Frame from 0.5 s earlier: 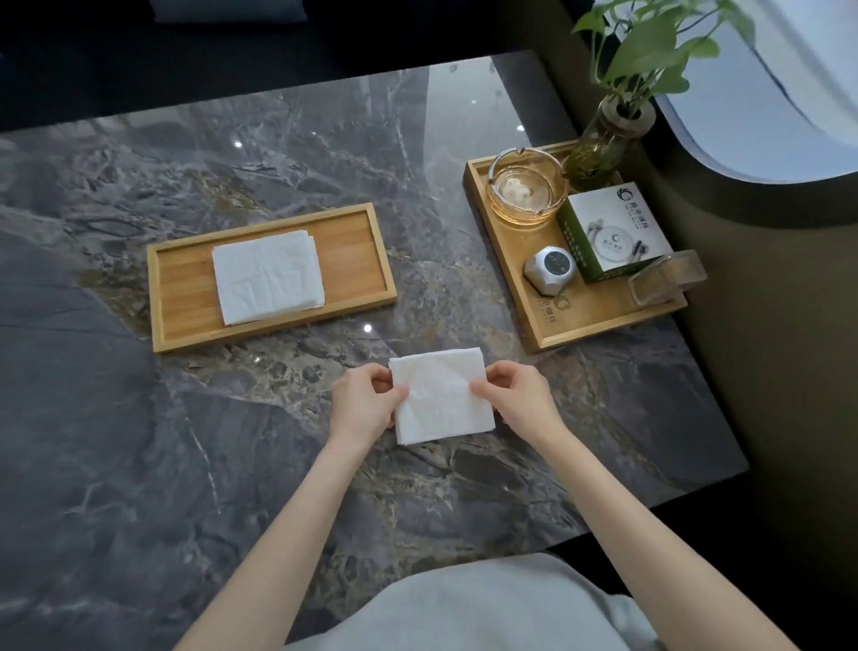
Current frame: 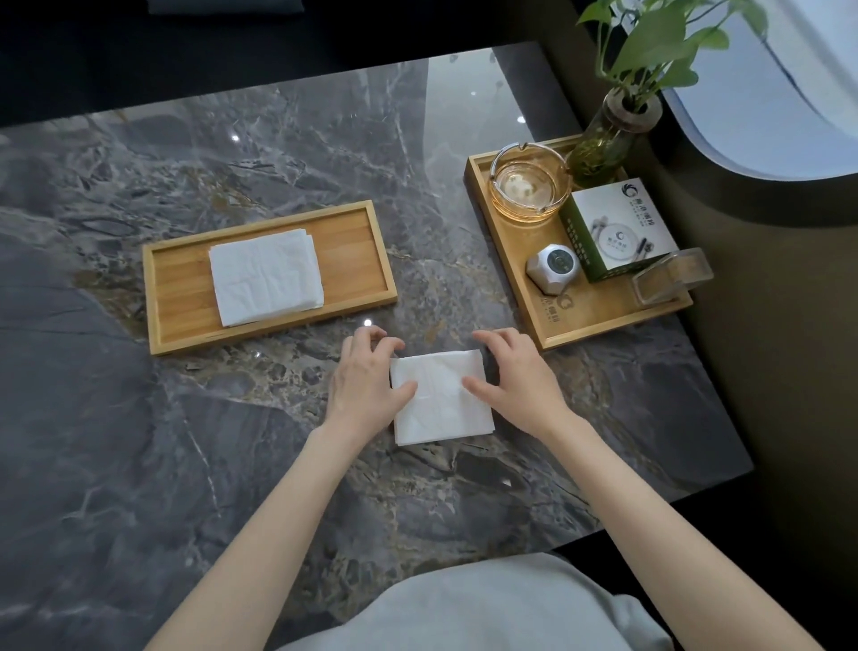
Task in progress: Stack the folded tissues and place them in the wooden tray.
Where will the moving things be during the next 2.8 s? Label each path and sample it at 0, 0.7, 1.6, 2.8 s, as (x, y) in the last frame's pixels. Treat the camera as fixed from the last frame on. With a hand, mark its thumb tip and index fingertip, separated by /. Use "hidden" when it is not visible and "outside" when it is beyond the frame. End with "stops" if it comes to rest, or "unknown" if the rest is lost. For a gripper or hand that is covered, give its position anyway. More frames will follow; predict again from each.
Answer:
folded white tissue stack: (441, 397) (444, 403) (265, 259) (262, 272)
left hand: (411, 377)/(398, 343) (412, 383)/(409, 372) (231, 259)/(231, 248) (269, 287)/(257, 246)
right hand: (463, 373)/(473, 332) (462, 381)/(474, 380) (300, 236)/(299, 239) (284, 283)/(293, 244)

